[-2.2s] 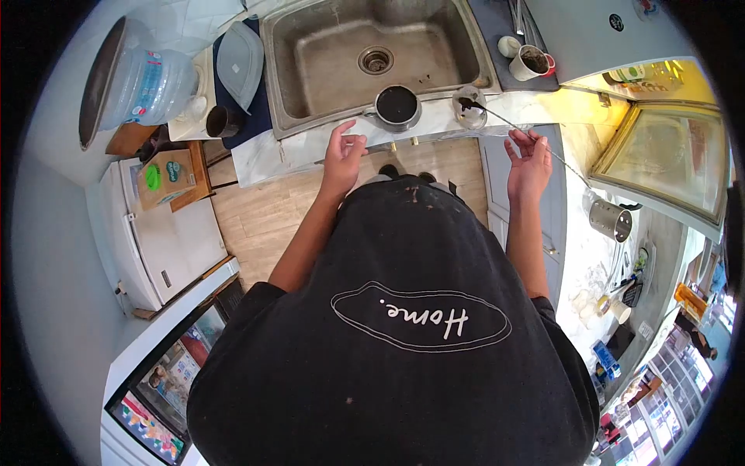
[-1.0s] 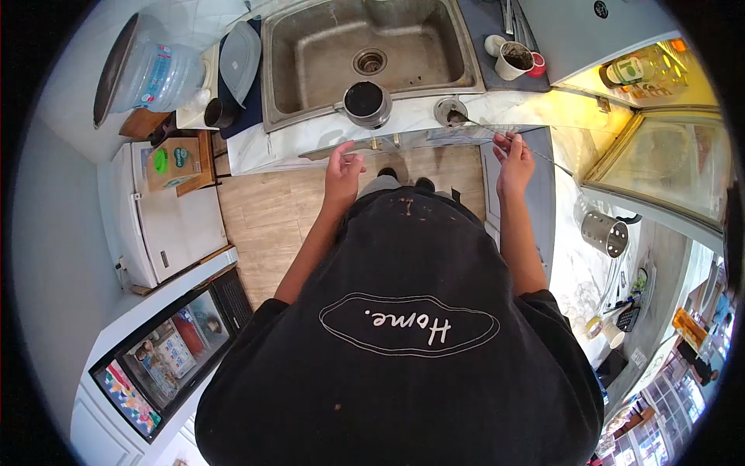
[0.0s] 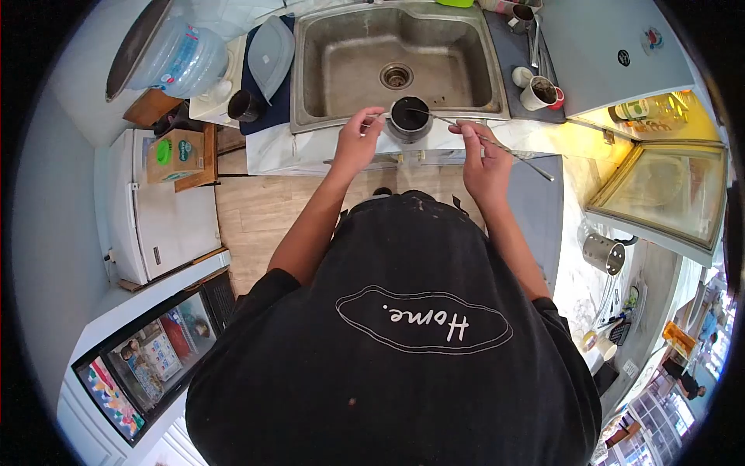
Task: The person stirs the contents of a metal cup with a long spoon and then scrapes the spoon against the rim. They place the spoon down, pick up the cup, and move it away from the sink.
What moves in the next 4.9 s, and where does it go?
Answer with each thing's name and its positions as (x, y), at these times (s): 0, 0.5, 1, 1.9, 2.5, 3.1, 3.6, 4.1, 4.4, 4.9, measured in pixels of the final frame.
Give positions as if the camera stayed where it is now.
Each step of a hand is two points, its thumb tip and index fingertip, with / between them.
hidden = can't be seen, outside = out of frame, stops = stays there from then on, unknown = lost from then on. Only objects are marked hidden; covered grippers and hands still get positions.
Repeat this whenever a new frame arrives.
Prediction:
long twisted metal bar spoon: (483, 137) (465, 143) (450, 153) (452, 160) (442, 163) (426, 167) (422, 167) (412, 164) (408, 166) (407, 169)
right hand: (467, 127)/(458, 127) (452, 128)/(448, 128) (439, 138)/(433, 140) (443, 141)/(438, 141) (432, 144)/(432, 141) (419, 148)/(417, 143) (416, 149)/(414, 144) (404, 142)/(405, 139) (399, 144)/(399, 142) (399, 147)/(399, 147)

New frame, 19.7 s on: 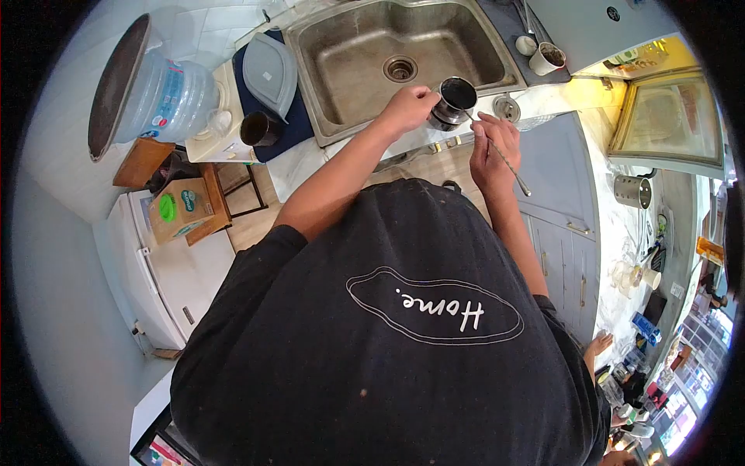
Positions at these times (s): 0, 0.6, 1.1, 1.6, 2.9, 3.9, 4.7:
long twisted metal bar spoon: (492, 143) (493, 143) (491, 142) (499, 137) (520, 119) (562, 99) (547, 72)
metal coffee filter cup with handle: (458, 97) (456, 96) (456, 97) (458, 98) (455, 92) (472, 58) (480, 54)
left hand: (438, 97)/(432, 110) (438, 96)/(432, 109) (438, 97)/(434, 108) (440, 99)/(435, 112) (434, 93)/(426, 107) (451, 66)/(448, 81) (464, 60)/(458, 74)
right hand: (475, 126)/(476, 125) (476, 126)/(477, 125) (475, 127)/(478, 126) (484, 123)/(484, 122) (503, 105)/(494, 108) (549, 83)/(531, 81) (535, 61)/(524, 60)

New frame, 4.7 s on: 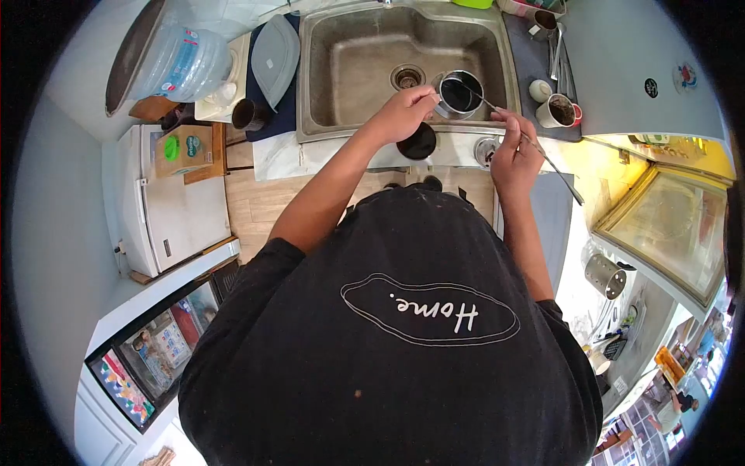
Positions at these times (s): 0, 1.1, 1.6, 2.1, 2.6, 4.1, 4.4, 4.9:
long twisted metal bar spoon: (523, 134) (536, 139) (543, 145) (557, 181) (558, 199) (572, 192) (577, 193) (567, 186)
metal coffee filter cup with handle: (459, 94) (470, 95) (453, 97) (454, 114) (486, 129) (490, 147) stops
round metal filter press disc: (487, 151) (487, 151) (487, 151) (487, 151) (487, 151) (487, 151) (524, 146) (505, 145)
left hand: (438, 98)/(428, 111) (447, 101)/(442, 116) (428, 104)/(428, 120) (430, 125)/(430, 141) (465, 146)/(468, 158) (475, 159)/(476, 168) (482, 161)/(482, 171) (479, 160)/(477, 163)
right hand: (511, 118)/(502, 114) (523, 122)/(512, 116) (551, 141)/(531, 134) (578, 194)/(560, 181) (565, 194)/(551, 191) (583, 195)/(571, 189) (588, 194)/(575, 188) (574, 181)/(560, 176)

